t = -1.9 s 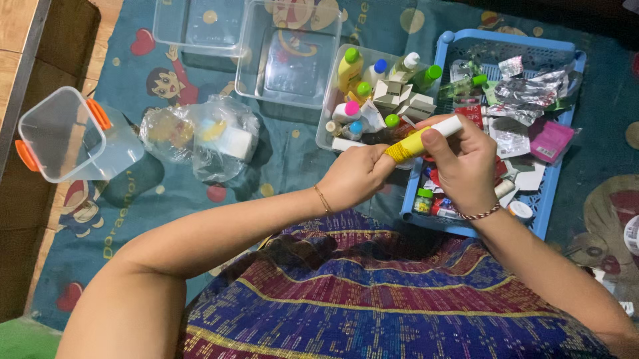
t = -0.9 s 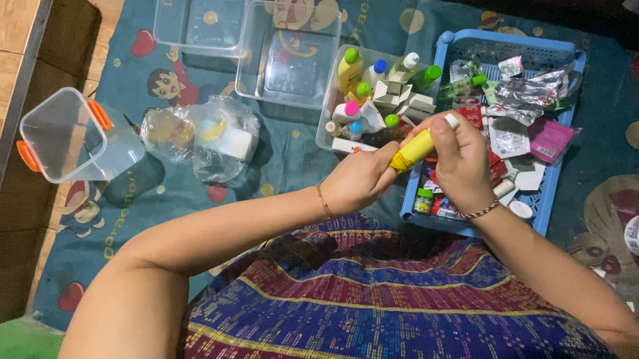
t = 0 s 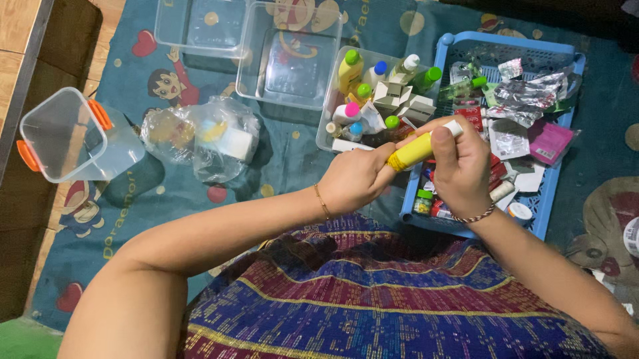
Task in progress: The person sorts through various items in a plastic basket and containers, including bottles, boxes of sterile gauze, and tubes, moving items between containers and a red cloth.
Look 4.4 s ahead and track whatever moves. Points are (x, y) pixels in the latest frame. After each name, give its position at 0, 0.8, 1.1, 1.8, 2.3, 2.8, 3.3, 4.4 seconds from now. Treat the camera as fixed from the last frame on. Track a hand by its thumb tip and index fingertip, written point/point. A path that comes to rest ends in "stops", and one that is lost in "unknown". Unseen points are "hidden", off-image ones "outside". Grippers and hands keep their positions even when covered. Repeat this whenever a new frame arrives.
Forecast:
small yellow bottle with white cap: (425, 145) (430, 119) (369, 118) (259, 119) (221, 143) (227, 143) (270, 126) (373, 133)
yellow wrapper scrap: (395, 162) (369, 143) (317, 136) (185, 141) (183, 141) (182, 142) (184, 134) (184, 134)
red cloth: (435, 178) (435, 178) (435, 178) (435, 178) (435, 178) (435, 178) (435, 178) (429, 154)
left hand: (394, 168)/(393, 162) (354, 145)/(348, 131) (298, 140)/(293, 134) (164, 152)/(161, 147) (168, 154)/(166, 144) (152, 142)/(149, 135) (243, 143)/(241, 118) (372, 162)/(380, 134)
right hand: (438, 130)/(423, 136) (448, 108)/(425, 106) (380, 106)/(366, 108) (251, 102)/(254, 113) (210, 129)/(217, 140) (216, 129)/(222, 138) (267, 114)/(263, 115) (424, 175)/(437, 121)

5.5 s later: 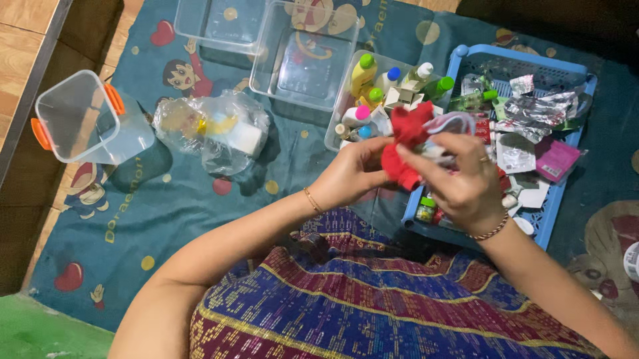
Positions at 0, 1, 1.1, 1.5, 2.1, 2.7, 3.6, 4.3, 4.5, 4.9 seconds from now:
small yellow bottle with white cap: hidden hidden (400, 147) (404, 143) (396, 141) (389, 136) (379, 148) (354, 83) (353, 88) (352, 93)
red cloth: (407, 145) (411, 155) (423, 160) (433, 152) (481, 131) (455, 154) (450, 165) stops
left hand: (395, 176)/(407, 148) (393, 170)/(412, 153) (395, 168)/(412, 153) (395, 165)/(414, 147) (390, 162)/(403, 142) (387, 157)/(391, 137) (377, 168)/(383, 144) (336, 105)/(344, 89) (345, 100)/(350, 85) (345, 111)/(357, 90)
right hand: (418, 170)/(402, 149) (425, 177)/(417, 153) (432, 173)/(424, 152) (435, 164)/(439, 139) (492, 128)/(491, 111) (462, 149)/(467, 134) (391, 148)/(383, 128) (360, 82)/(362, 69) (355, 85)/(357, 77) (358, 86)/(362, 83)

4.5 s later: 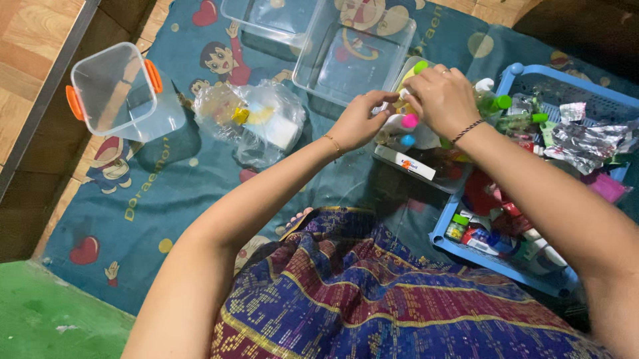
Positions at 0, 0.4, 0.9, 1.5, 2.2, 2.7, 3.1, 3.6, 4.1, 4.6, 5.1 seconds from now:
small yellow bottle with white cap: (402, 99) (398, 104) (393, 110) (403, 115) stops
white roll-on bottle with blue label: (548, 260) (548, 260) (548, 260) (548, 260) (548, 260) (548, 260) (548, 260) (541, 265) (543, 266) (553, 228) (494, 212)
left hand: (392, 110)/(399, 96) (387, 121)/(402, 101) (388, 125)/(400, 102) (387, 122)/(399, 99) (453, 147)/(482, 124) (494, 194)/(529, 182) (490, 215)/(519, 204) (488, 227)/(519, 221) (485, 231)/(514, 222) (487, 233)/(521, 219) (494, 238)/(507, 194)
right hand: (405, 97)/(408, 88) (405, 97)/(409, 95) (404, 106)/(411, 100) (407, 107)/(413, 99) (535, 140)/(543, 128) (608, 198)/(622, 188) (618, 233)/(629, 222) (549, 258)/(567, 249) (547, 262)/(562, 251) (588, 235)/(586, 217) (527, 219)/(504, 202)

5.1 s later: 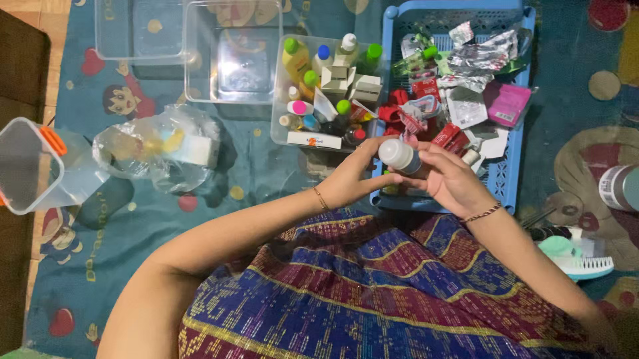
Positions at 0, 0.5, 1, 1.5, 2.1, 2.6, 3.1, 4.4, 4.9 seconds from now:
red cloth: (401, 113) (401, 113) (399, 123) (415, 102) (353, 134) (385, 123) (400, 115) (404, 107) (372, 126)
white roll-on bottle with blue label: (401, 157) (366, 138) (359, 128) (352, 127) (361, 132) (369, 136) (365, 131) (362, 117) (361, 129)
left hand: (397, 183)/(396, 137) (369, 159)/(367, 136) (359, 145)/(360, 122) (342, 133)/(354, 113) (354, 142)/(361, 108) (361, 152)/(373, 119) (369, 154)/(365, 126) (361, 138)/(358, 105) (359, 136)/(368, 122)
right hand: (427, 153)/(406, 144) (397, 144)/(386, 139) (401, 134)/(410, 96) (437, 100)/(435, 76) (351, 147)/(344, 112) (390, 112)/(379, 94) (414, 111)/(405, 91) (410, 92)/(404, 70) (362, 128)/(366, 92)

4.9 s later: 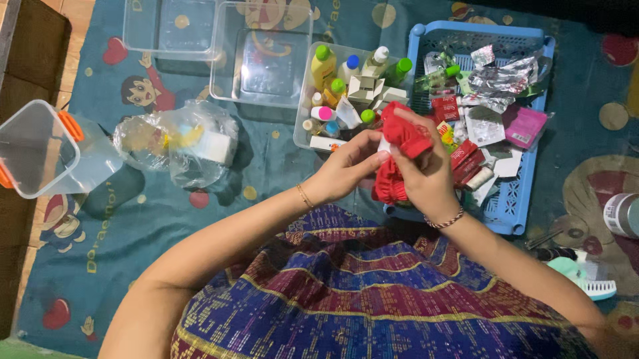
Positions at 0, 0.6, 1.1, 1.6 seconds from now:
red cloth: (401, 148) (419, 148) (438, 139) (426, 155)
right hand: (390, 149)/(398, 114) (418, 129)/(414, 121) (443, 129)/(458, 111) (419, 152)/(431, 128)

